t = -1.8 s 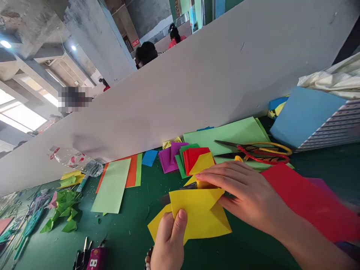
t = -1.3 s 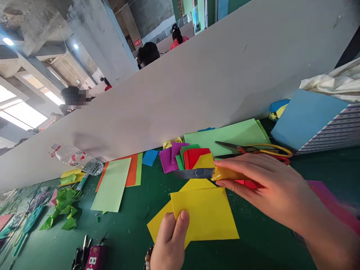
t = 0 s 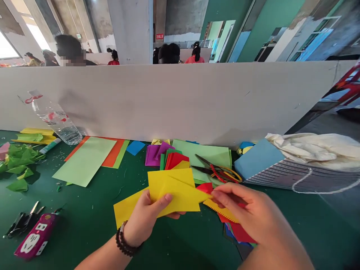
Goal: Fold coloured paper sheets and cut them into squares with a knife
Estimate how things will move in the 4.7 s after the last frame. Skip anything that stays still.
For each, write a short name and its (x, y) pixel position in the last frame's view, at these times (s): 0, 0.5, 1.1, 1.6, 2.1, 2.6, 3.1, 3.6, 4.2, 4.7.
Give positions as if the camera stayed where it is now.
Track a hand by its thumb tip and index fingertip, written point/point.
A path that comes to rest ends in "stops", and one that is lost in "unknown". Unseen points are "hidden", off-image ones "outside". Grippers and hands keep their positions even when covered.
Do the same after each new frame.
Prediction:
folded yellow paper triangle: (190, 191) (209, 181) (230, 161) (190, 167) (215, 183) (193, 197) (193, 201) (194, 202) (191, 198) (191, 192)
small yellow paper rectangle: (172, 191) (173, 184) (209, 226) stops
left hand: (175, 194)/(177, 190) (175, 188)/(178, 188) (219, 206)/(208, 180) (178, 172)/(181, 168) (208, 223)/(210, 179) (189, 177)/(191, 186) (182, 171)/(186, 176) (179, 170)/(182, 178) (175, 167)/(179, 174) (176, 165)/(180, 173)
right hand: (211, 192)/(210, 198) (237, 191)/(234, 191) (262, 183)/(255, 187) (216, 172)/(213, 170) (222, 178)/(219, 162) (203, 191)/(197, 173) (204, 193)/(197, 180) (204, 195)/(196, 180) (204, 192)/(197, 179) (205, 186)/(200, 176)

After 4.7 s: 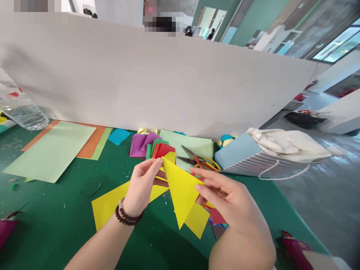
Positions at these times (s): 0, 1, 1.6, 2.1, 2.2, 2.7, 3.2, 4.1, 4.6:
folded yellow paper triangle: (181, 189) (185, 172) (161, 167) (162, 173) (164, 174) (181, 185) (179, 184) stops
red and yellow handled scissors: (200, 160) (200, 160) (200, 160) (198, 162) (204, 161) (205, 221) (199, 226) (189, 237) (188, 237)
left hand: (167, 159)/(170, 168) (194, 192)/(191, 192) (175, 170)/(171, 173) (177, 172)/(172, 175) (178, 175)/(174, 176) (189, 196)/(179, 155) (187, 195)/(190, 177) (184, 193)/(186, 180) (182, 192)/(186, 180)
right hand: (197, 183)/(190, 170) (198, 172)/(195, 161) (207, 158)/(209, 153) (201, 162)/(204, 158) (208, 164)/(211, 159) (206, 228)/(203, 205) unknown

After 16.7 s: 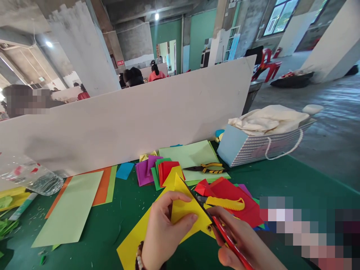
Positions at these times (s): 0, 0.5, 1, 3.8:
folded yellow paper triangle: (187, 208) (187, 209) (191, 211) (190, 238)
red and yellow handled scissors: (217, 224) hidden hidden (221, 231)
left hand: (192, 216)/(187, 203) (196, 218)/(189, 205) (197, 220)/(191, 207) (180, 207)/(186, 206)

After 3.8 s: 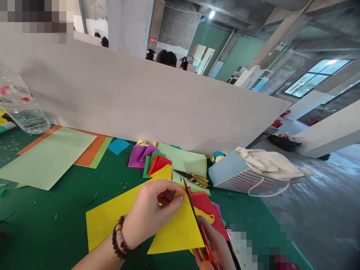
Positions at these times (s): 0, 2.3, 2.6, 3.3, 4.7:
folded yellow paper triangle: (180, 227) (180, 234) (177, 218) (187, 189) (189, 198)
red and yellow handled scissors: (201, 231) hidden (206, 216) (208, 188) (231, 190)
left hand: (178, 197)/(184, 199) (182, 203)/(188, 203) (180, 197)/(182, 197) (173, 174)/(168, 175) (180, 179)/(178, 184)

